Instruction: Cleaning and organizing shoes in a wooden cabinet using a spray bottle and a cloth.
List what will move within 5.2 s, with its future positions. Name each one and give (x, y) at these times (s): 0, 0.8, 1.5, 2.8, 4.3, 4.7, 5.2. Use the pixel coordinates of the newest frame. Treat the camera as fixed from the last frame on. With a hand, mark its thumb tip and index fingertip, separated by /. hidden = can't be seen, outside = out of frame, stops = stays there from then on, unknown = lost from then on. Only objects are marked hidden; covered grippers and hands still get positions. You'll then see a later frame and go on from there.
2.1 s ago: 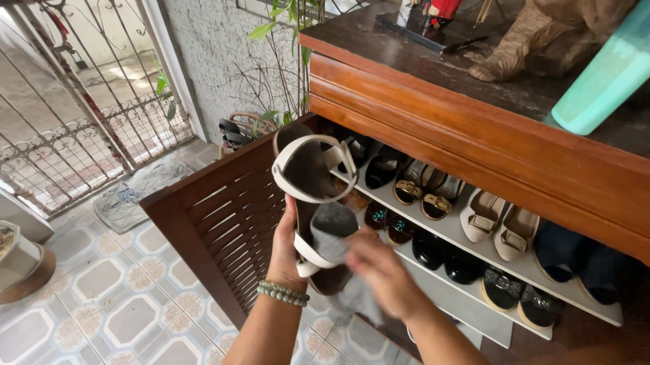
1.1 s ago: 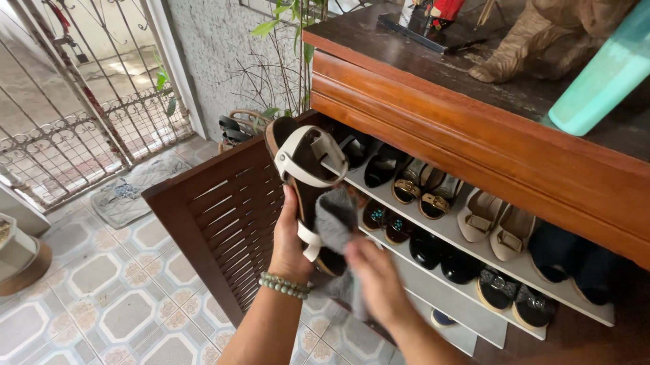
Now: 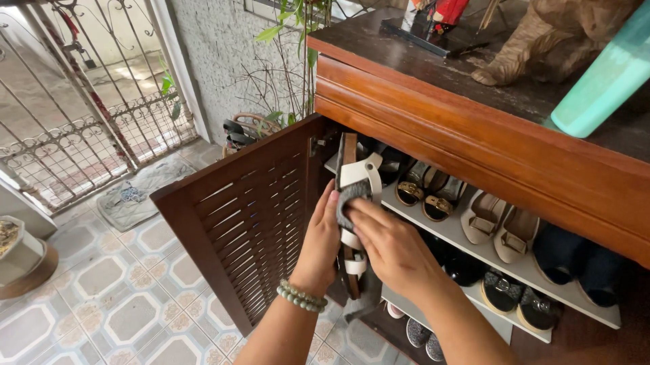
brown sandal with white straps: (352, 213) (328, 206) (334, 202) (327, 215) (318, 232) (333, 237) (331, 233)
gray cloth: (353, 203) (365, 259) (348, 201) (394, 223) (396, 208) (337, 204) (346, 216)
left hand: (331, 195)/(338, 181) (318, 188)/(319, 185) (332, 200)/(328, 183) (309, 192)/(335, 189) (307, 217)/(323, 197) (321, 206)/(327, 196) (317, 199)/(330, 194)
right hand: (358, 231)/(351, 211) (377, 255)/(372, 253) (337, 219)/(332, 188) (434, 178)/(406, 176) (417, 173)/(415, 166) (330, 209)/(337, 188) (343, 226)/(338, 209)

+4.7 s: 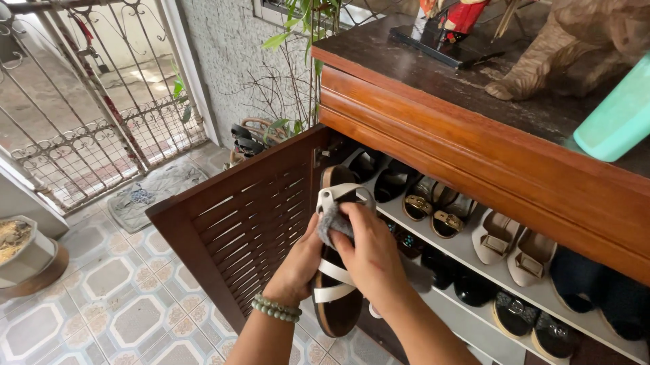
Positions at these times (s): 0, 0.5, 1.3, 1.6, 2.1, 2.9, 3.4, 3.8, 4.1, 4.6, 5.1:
brown sandal with white straps: (337, 253) (334, 251) (333, 241) (349, 261) (345, 260) (339, 261) (329, 273) (330, 270) (333, 278) (338, 276) (332, 278)
gray cloth: (340, 223) (350, 234) (356, 243) (373, 257) (386, 260) (369, 251) (329, 198) (341, 217) (381, 262) (347, 186) (371, 263)
left hand: (325, 222)/(332, 209) (320, 215)/(334, 208) (321, 210)/(324, 195) (335, 216)/(331, 198) (339, 219)/(330, 195) (343, 255)/(335, 199) (339, 243)/(334, 197) (332, 258)/(329, 203) (343, 267)/(341, 220) (341, 237)/(345, 223) (336, 240)/(342, 227)
right hand: (333, 229)/(340, 206) (347, 246)/(342, 226) (344, 239)/(340, 219) (353, 215)/(355, 212) (386, 217)/(381, 210) (346, 218)/(352, 212) (331, 226)/(323, 204) (352, 212)/(340, 189) (380, 197)/(373, 191) (369, 206)/(356, 186) (376, 216)/(353, 193)

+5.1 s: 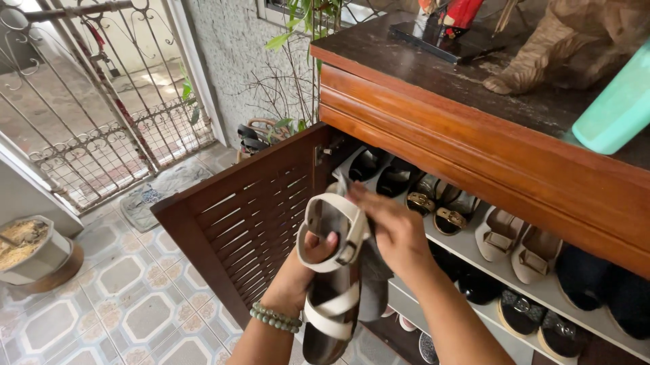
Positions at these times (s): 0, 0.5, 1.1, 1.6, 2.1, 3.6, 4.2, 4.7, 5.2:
brown sandal with white straps: (333, 274) (334, 262) (324, 259) (320, 267) (313, 264) (327, 273) stops
gray cloth: (372, 259) (360, 259) (363, 252) (340, 244) (352, 265) (393, 232) (348, 269) (364, 274) (353, 261)
left hand: (336, 236)/(343, 223) (326, 228)/(334, 225) (317, 222)/(328, 224) (325, 230)/(336, 230) (316, 224)/(322, 214) (301, 208)/(339, 216) (295, 205)/(339, 221) (285, 206)/(323, 211) (300, 207)/(340, 222)
right hand: (377, 212)/(353, 189) (374, 239)/(347, 210) (369, 256)/(360, 239) (355, 242)/(349, 229) (359, 245)/(356, 235) (420, 189)/(401, 183) (332, 247)/(329, 236) (348, 247)/(328, 229) (322, 240)/(331, 223)

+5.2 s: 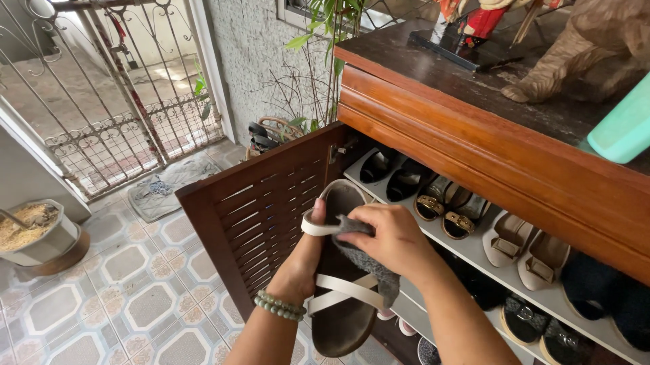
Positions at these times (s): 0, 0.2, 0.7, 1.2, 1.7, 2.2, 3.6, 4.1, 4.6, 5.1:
brown sandal with white straps: (343, 268) (345, 269) (328, 261) (323, 258) (326, 256) (346, 272) (340, 277) (335, 273) (334, 274) (321, 239)
gray cloth: (368, 259) (360, 251) (365, 286) (368, 280) (361, 257) (380, 237) (372, 240) (365, 238) (392, 241) (368, 309)
left hand: (317, 203)/(354, 221) (324, 210)/(356, 230) (336, 229)/(333, 215) (329, 223)/(333, 209) (331, 227)/(332, 211) (356, 241)/(360, 235) (356, 253)/(353, 224) (351, 254)/(339, 205) (349, 248)/(345, 219) (318, 213)/(313, 197)
right hand: (338, 236)/(348, 221) (340, 223)/(356, 220) (345, 257)/(363, 254) (360, 238)/(365, 237) (352, 234)/(361, 240) (362, 192)/(373, 202) (368, 199)/(372, 188) (345, 226)/(360, 212) (413, 185)/(396, 198) (372, 263)/(363, 250)

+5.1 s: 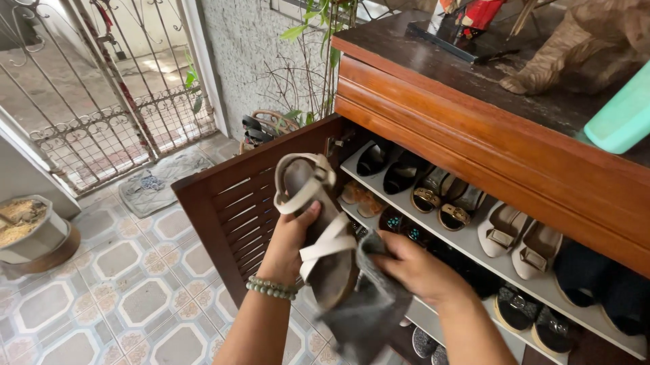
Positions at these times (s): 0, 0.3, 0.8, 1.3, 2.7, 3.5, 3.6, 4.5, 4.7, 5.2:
brown sandal with white straps: (320, 233) (321, 230) (325, 229) (307, 214) (333, 244) (331, 251) (341, 257) (319, 247) (323, 234) (372, 254)
gray cloth: (368, 302) (370, 283) (374, 276) (360, 271) (382, 274) (337, 239) (351, 227) (335, 237) (372, 232) (409, 343)
left hand: (317, 207)/(312, 192) (326, 206)/(298, 171) (319, 204)/(293, 173) (306, 194)/(281, 169) (303, 200)/(333, 199) (302, 207)/(334, 217) (316, 210)/(338, 213) (298, 206)/(322, 210) (294, 200)/(323, 207) (341, 226)/(370, 233)
right hand: (371, 257)/(362, 244) (347, 241)/(354, 239) (366, 228)/(353, 223) (351, 234)/(352, 218) (360, 231)/(356, 217) (358, 244)/(340, 234) (362, 221)/(354, 212) (357, 234)/(334, 227) (396, 230)/(381, 222) (390, 298)/(383, 292)

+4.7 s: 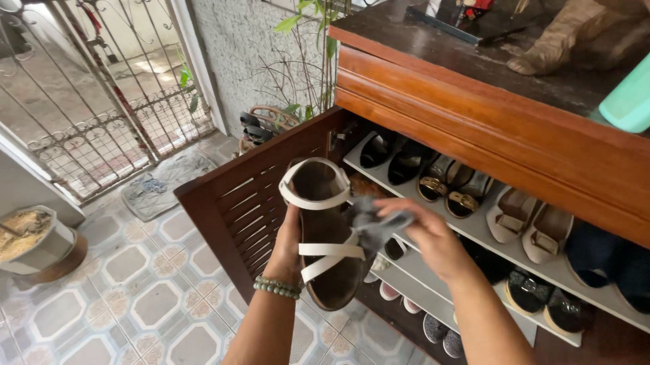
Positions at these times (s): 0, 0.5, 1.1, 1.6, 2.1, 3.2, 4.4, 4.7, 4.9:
brown sandal with white straps: (325, 233) (377, 250) (400, 278) (422, 267) (432, 258) (440, 259) (440, 259) hidden hidden
gray cloth: (376, 228) (419, 337) outside (413, 337) (419, 319) hidden outside outside outside
left hand: (294, 199)/(324, 204) (344, 222)/(373, 227) (384, 293)/(378, 287) (407, 303)/(400, 283) (415, 279)/(408, 265) (409, 353)/(420, 341) outside outside outside
right hand: (400, 224)/(384, 217) (397, 293)/(390, 287) (412, 317)/(403, 321) (425, 300)/(420, 300) (427, 286)/(425, 286) (410, 317)/(407, 307) outside outside outside

